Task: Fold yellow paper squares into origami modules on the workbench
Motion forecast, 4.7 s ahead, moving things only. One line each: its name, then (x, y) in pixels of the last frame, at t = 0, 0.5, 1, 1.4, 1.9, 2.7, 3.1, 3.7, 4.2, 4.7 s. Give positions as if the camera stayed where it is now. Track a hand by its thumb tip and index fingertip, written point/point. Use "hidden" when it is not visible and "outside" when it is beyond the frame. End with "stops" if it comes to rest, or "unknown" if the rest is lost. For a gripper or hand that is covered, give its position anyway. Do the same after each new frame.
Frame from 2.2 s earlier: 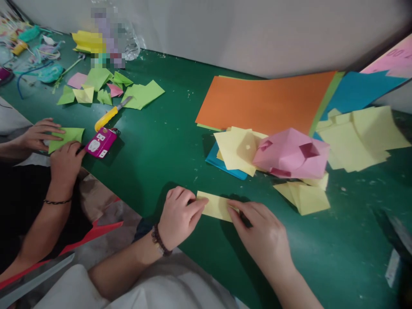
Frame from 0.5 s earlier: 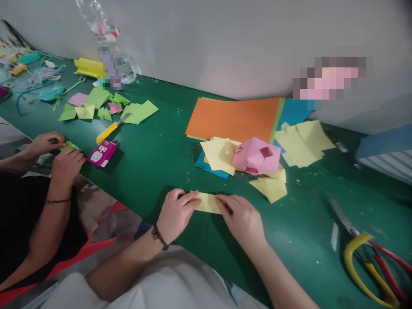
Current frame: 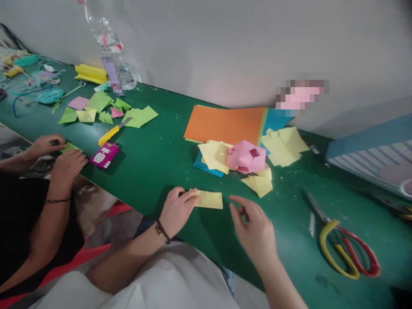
yellow paper square: (207, 199) (207, 199) (207, 200) (206, 198) (207, 200) (208, 195) (205, 193) (198, 194) (194, 197) (196, 199)
left hand: (196, 201)/(200, 197) (194, 202)/(200, 198) (195, 201)/(199, 198) (190, 202)/(200, 198) (189, 199)/(199, 199) (188, 194)/(192, 190) (202, 196)/(193, 198) (198, 193)/(189, 190) (203, 201)/(189, 183) (196, 200)/(194, 186)
right hand: (228, 205)/(227, 199) (196, 228)/(196, 217) (229, 223)/(233, 219) (209, 205)/(209, 211) (191, 204)/(190, 210) (219, 199)/(221, 202) (215, 203)/(217, 204) (203, 214)/(203, 210) (197, 223)/(198, 217) (214, 220)/(200, 208)

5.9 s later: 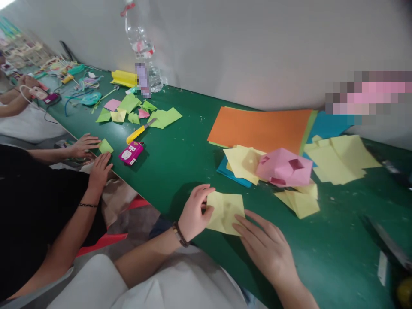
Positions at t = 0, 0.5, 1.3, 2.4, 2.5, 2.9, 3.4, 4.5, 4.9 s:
yellow paper square: (225, 212) (226, 214) (226, 206) (224, 203) (224, 203) (224, 202) (225, 203) stops
left hand: (210, 207)/(216, 190) (213, 212)/(226, 212) (224, 222)/(219, 215) (220, 215)/(230, 209) (219, 216)/(229, 208) (216, 214)/(229, 210) (216, 214)/(228, 210) (220, 209)/(228, 208) (214, 199)/(226, 207)
right hand: (243, 230)/(233, 226) (243, 231)/(233, 226) (241, 215)/(238, 210) (234, 199)/(232, 198) (234, 199)/(232, 198) (235, 199)/(232, 198) (235, 199)/(232, 198) (237, 230)/(242, 228) (244, 216)/(246, 216)

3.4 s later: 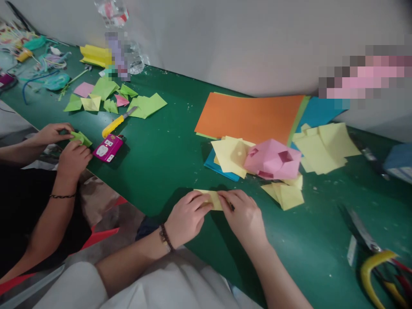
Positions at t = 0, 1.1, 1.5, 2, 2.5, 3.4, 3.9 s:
left hand: (202, 212)/(214, 207) (206, 207)/(214, 205) (201, 196)/(213, 203) (204, 195)/(210, 203) (206, 205)/(209, 205) (208, 241)/(211, 213) (210, 229)/(212, 209)
right hand: (222, 195)/(219, 194) (224, 228)/(228, 224) (231, 213)/(232, 212) (205, 207)/(206, 213) (224, 206)/(221, 198) (229, 204)/(230, 191) (229, 206)/(234, 196)

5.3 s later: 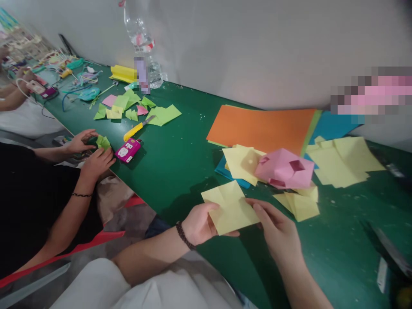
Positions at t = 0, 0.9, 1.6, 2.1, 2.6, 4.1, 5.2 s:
yellow paper square: (229, 207) (235, 204) (235, 201) (236, 201) (233, 201) (227, 206) (226, 213)
left hand: (220, 207)/(232, 201) (221, 199)/(237, 195) (221, 203)/(235, 193) (221, 199)/(234, 194) (227, 201)/(231, 194) (230, 196)/(232, 201) (223, 193)/(233, 200)
right hand: (253, 203)/(245, 201) (251, 208)/(251, 197) (249, 209)/(250, 196) (252, 209)/(254, 196) (251, 210)/(253, 198) (238, 211)/(232, 204) (239, 225)/(230, 220)

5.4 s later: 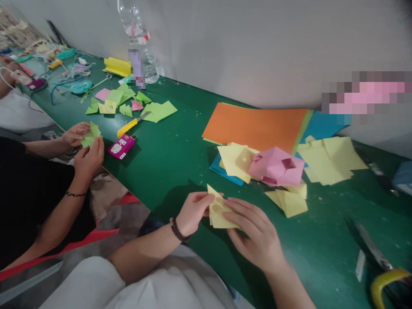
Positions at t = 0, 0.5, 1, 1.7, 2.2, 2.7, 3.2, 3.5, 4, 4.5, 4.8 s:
yellow paper square: (219, 210) (221, 209) (223, 208) (223, 209) (225, 212) (231, 212) (229, 210) (232, 211) (233, 213) (229, 213) (227, 215)
left hand: (220, 192)/(225, 196) (214, 191)/(222, 192) (216, 190)/(222, 194) (217, 191)/(224, 195) (222, 194)/(226, 196) (228, 200)/(227, 202) (225, 205)/(228, 201) (229, 206)/(234, 200) (226, 219)/(239, 200) (226, 213)/(236, 198) (226, 212)/(233, 201)
right hand: (232, 221)/(224, 215) (241, 215)/(236, 217) (243, 215)/(240, 215) (242, 215)/(238, 216) (246, 214)/(237, 214) (249, 211)/(241, 204) (248, 211)/(238, 203) (241, 207)/(237, 201) (237, 208)/(235, 204) (233, 213)/(229, 204) (238, 215)/(232, 209)

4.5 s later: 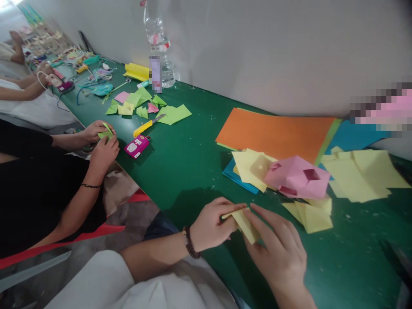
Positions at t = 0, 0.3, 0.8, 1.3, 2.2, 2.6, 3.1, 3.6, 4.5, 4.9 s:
yellow paper square: (243, 221) (241, 223) (238, 223) (238, 224) (235, 223) (243, 229) (251, 225) (253, 218) (247, 217) (242, 215)
left hand: (240, 220)/(250, 206) (239, 219)/(247, 208) (235, 215)/(246, 213) (231, 215)/(236, 193) (230, 214)/(234, 194) (241, 210)/(244, 204) (240, 213)/(245, 203) (242, 227)/(243, 199) (235, 212)/(232, 197) (234, 210)/(230, 192)
right hand: (247, 221)/(244, 211) (252, 223)/(247, 216) (247, 223)/(243, 214) (245, 216)/(243, 210) (249, 220)/(244, 211) (246, 226)/(239, 206) (246, 214)/(246, 213) (246, 207)/(250, 206) (246, 212)/(248, 204) (254, 213)/(249, 203)

